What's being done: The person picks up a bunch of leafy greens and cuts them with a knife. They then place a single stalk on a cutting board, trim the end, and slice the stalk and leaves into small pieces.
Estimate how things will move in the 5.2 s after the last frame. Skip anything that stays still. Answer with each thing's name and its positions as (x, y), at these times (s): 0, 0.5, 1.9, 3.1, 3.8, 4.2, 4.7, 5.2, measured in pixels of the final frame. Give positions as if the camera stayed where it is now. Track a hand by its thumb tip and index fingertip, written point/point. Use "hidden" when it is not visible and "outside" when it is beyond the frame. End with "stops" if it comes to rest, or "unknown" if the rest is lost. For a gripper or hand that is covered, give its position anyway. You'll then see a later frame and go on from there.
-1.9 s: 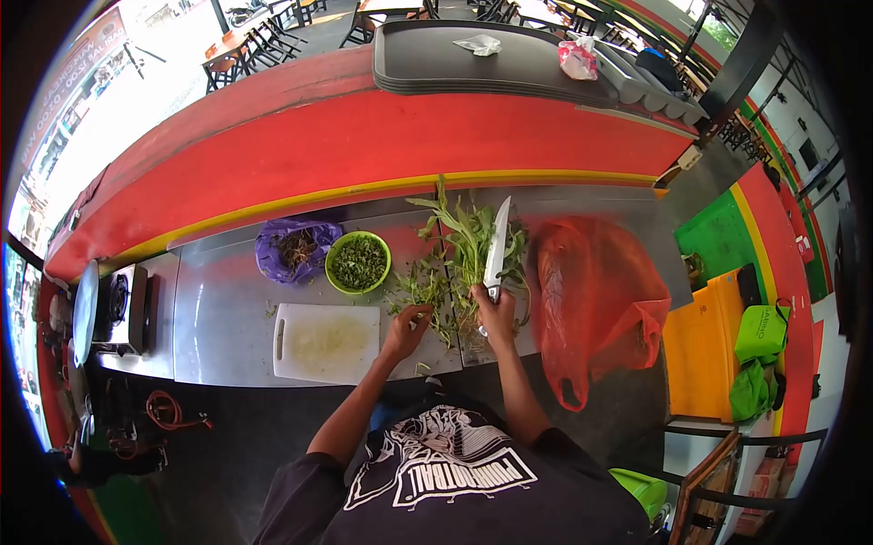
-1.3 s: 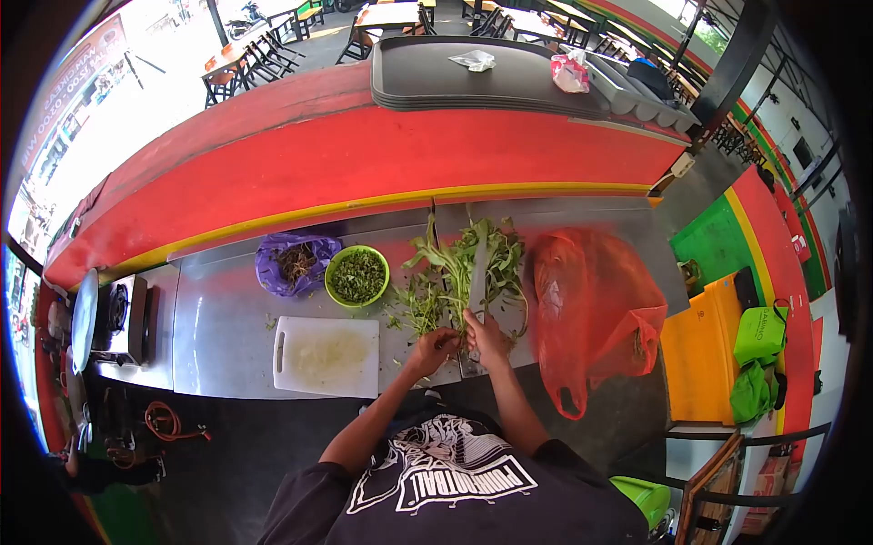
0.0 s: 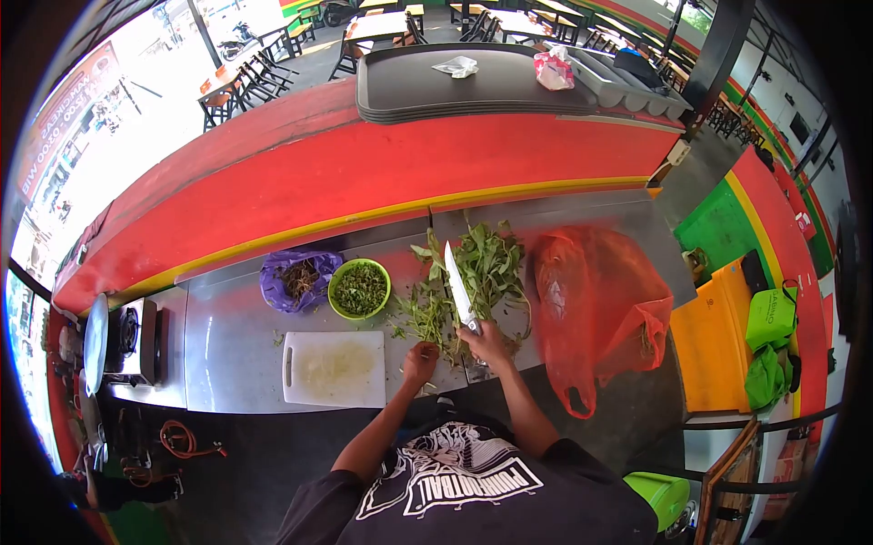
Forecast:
large kitchen knife: (460, 293) (458, 295) (324, 374) (345, 401) (346, 401) (344, 397) (347, 391) (347, 387)
single leafy stalk: (439, 275) (425, 268) (303, 374) (297, 380) (299, 380) (296, 378) (299, 377) (294, 384)
brown root end of stalk: hidden hidden (353, 431) (345, 364) (350, 364) (347, 365) (338, 360) (331, 355)
left hand: (437, 345)/(432, 343) (431, 322)/(430, 306) (324, 394)/(322, 379) (317, 367)/(320, 361) (317, 371)/(329, 358) (317, 371)/(326, 359) (314, 372)/(336, 365) (319, 379)/(322, 368)
right hand: (458, 327)/(463, 331) (464, 335)/(470, 337) (340, 407)/(346, 404) (349, 426)/(354, 408) (351, 423)/(356, 408) (350, 420)/(357, 405) (352, 412)/(354, 396) (349, 408)/(355, 393)

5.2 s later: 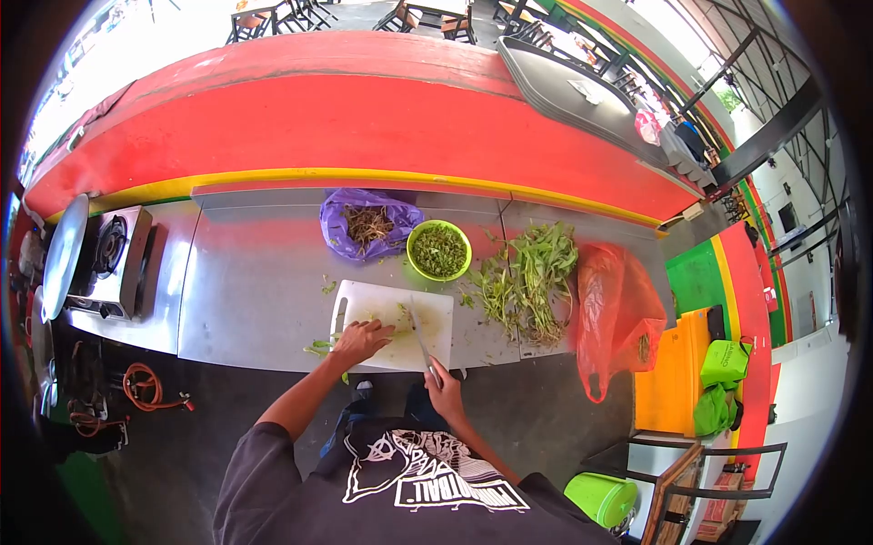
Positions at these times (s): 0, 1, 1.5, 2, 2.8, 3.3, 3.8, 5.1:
large kitchen knife: (423, 349) (457, 355) (454, 363) (434, 351) (445, 337) (427, 336) (454, 364) (489, 350)
brown root end of stalk: (406, 313) (426, 316) (367, 221) hidden hidden hidden hidden hidden
left hand: (387, 338)/(392, 326) (425, 322)/(425, 317) (370, 239)/(377, 227) (388, 338)/(393, 327) (366, 344)/(378, 335) (373, 353)/(377, 340) (395, 328)/(397, 323) (406, 296)/(416, 287)
right hand: (424, 371)/(429, 356) (453, 382)/(461, 368) (451, 383)/(458, 370) (442, 378)/(444, 365) (445, 354)/(448, 343) (434, 359)/(435, 350) (453, 381)/(454, 373) (490, 369)/(490, 360)

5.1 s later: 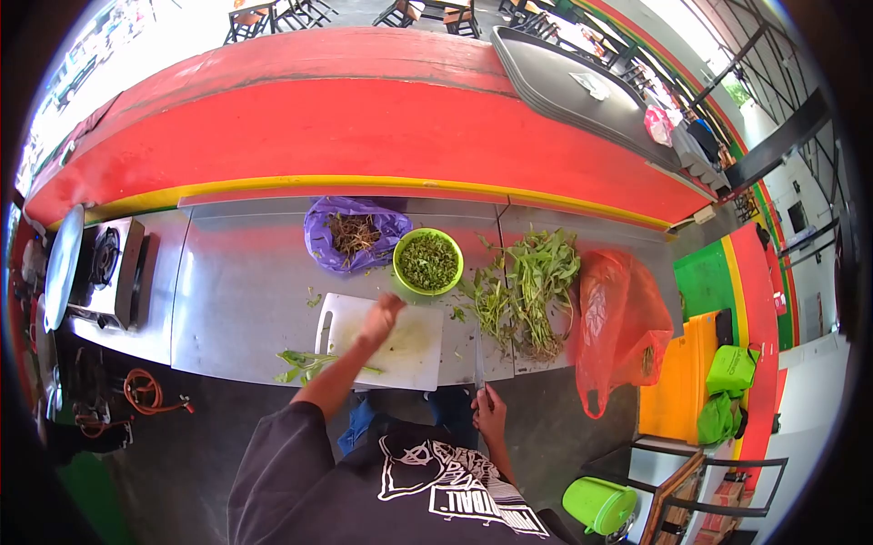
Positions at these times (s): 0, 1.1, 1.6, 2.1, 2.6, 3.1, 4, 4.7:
large kitchen knife: (479, 368) (429, 371) (437, 374) (432, 373) (440, 385) (445, 386) (428, 395) (398, 376)
single leafy stalk: (327, 361) (327, 361) (327, 361) (327, 361) (327, 361) (329, 366) (330, 351) (310, 354)
left hand: (393, 310)/(404, 300) (377, 354)/(376, 340) (395, 338)/(391, 334) (393, 348)/(391, 341) (347, 256)/(335, 222) (367, 373)/(369, 365) (370, 339)/(375, 335) (345, 342)/(349, 336)
right hand: (479, 389)/(480, 378) (431, 398)/(432, 388) (436, 404)/(437, 392) (433, 404)/(434, 393) (440, 409)/(442, 398) (448, 406)/(454, 396) (431, 419)/(435, 409) (402, 395)/(407, 384)

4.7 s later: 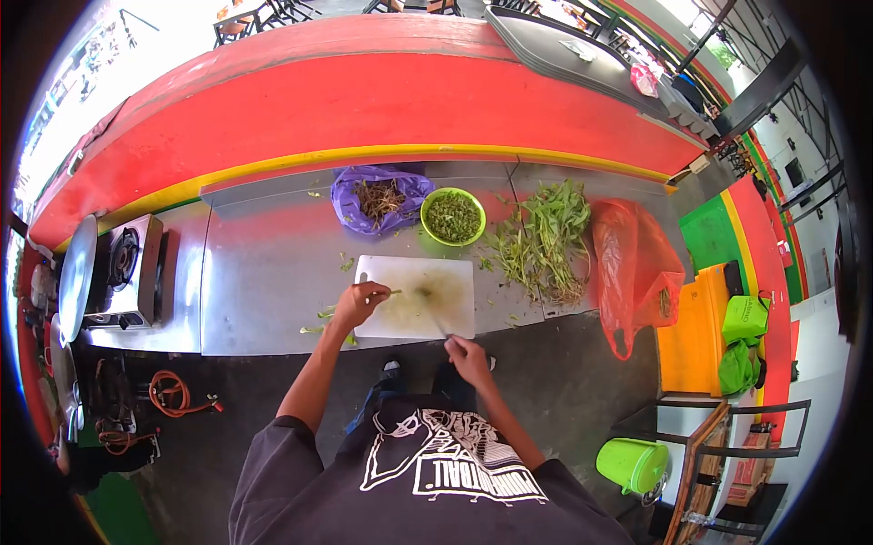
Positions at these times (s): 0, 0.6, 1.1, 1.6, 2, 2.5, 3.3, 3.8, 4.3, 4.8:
large kitchen knife: (438, 324) (474, 313) (452, 310) (456, 309) (456, 315) (434, 322) stops
single leafy stalk: (353, 308) (376, 317) (379, 303) (397, 267) (417, 247) (414, 252) (417, 257) (417, 259) (423, 263) (405, 269)
left hand: (386, 294)/(388, 289) (414, 309)/(417, 302) (410, 294)/(415, 287) (415, 281)/(428, 279) (425, 308)/(423, 295) (417, 303)/(413, 300) (413, 305)/(411, 301) (414, 305)/(411, 302) (413, 305)/(410, 302) (404, 316)/(400, 311)
right hand: (444, 342)/(446, 333) (474, 325)/(479, 319) (462, 335)/(463, 326) (464, 339)/(464, 330) (465, 343)/(465, 334) (450, 342)/(445, 338) (450, 343)/(443, 345) stops

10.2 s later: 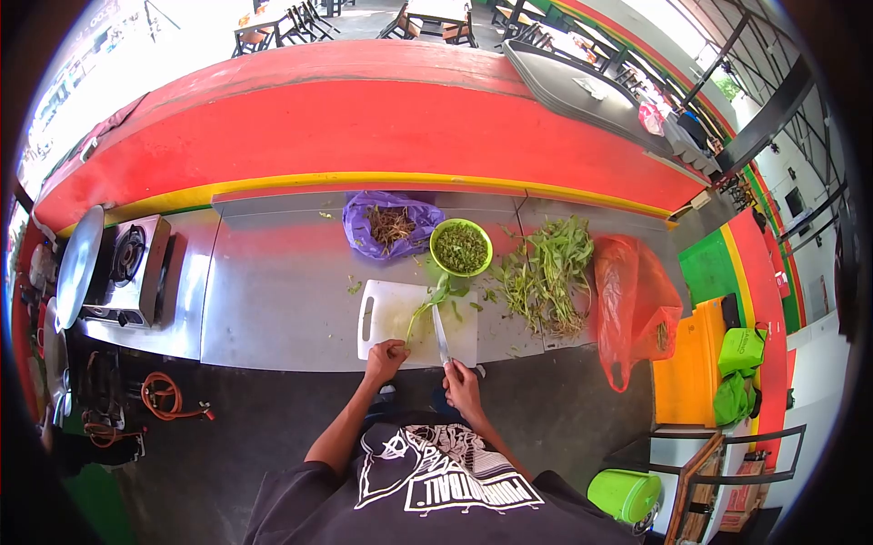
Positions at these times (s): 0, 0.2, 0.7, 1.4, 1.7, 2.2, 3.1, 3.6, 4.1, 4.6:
large kitchen knife: (441, 341) (444, 341) (425, 352) stops
left hand: (407, 350)/(402, 344) (405, 347)/(400, 341) (397, 350)/(393, 349) (397, 351)/(393, 351) (396, 351)/(392, 350) (391, 349)/(387, 349) (385, 360)/(383, 360) stops
right hand: (447, 363)/(444, 358) (447, 367)/(443, 363) (439, 376)/(434, 379) (439, 370)/(434, 374) (435, 371)/(431, 376) (433, 375)/(431, 373) (442, 374)/(438, 379) (439, 376)/(434, 381) (434, 378)/(438, 373) (435, 378)/(437, 373)

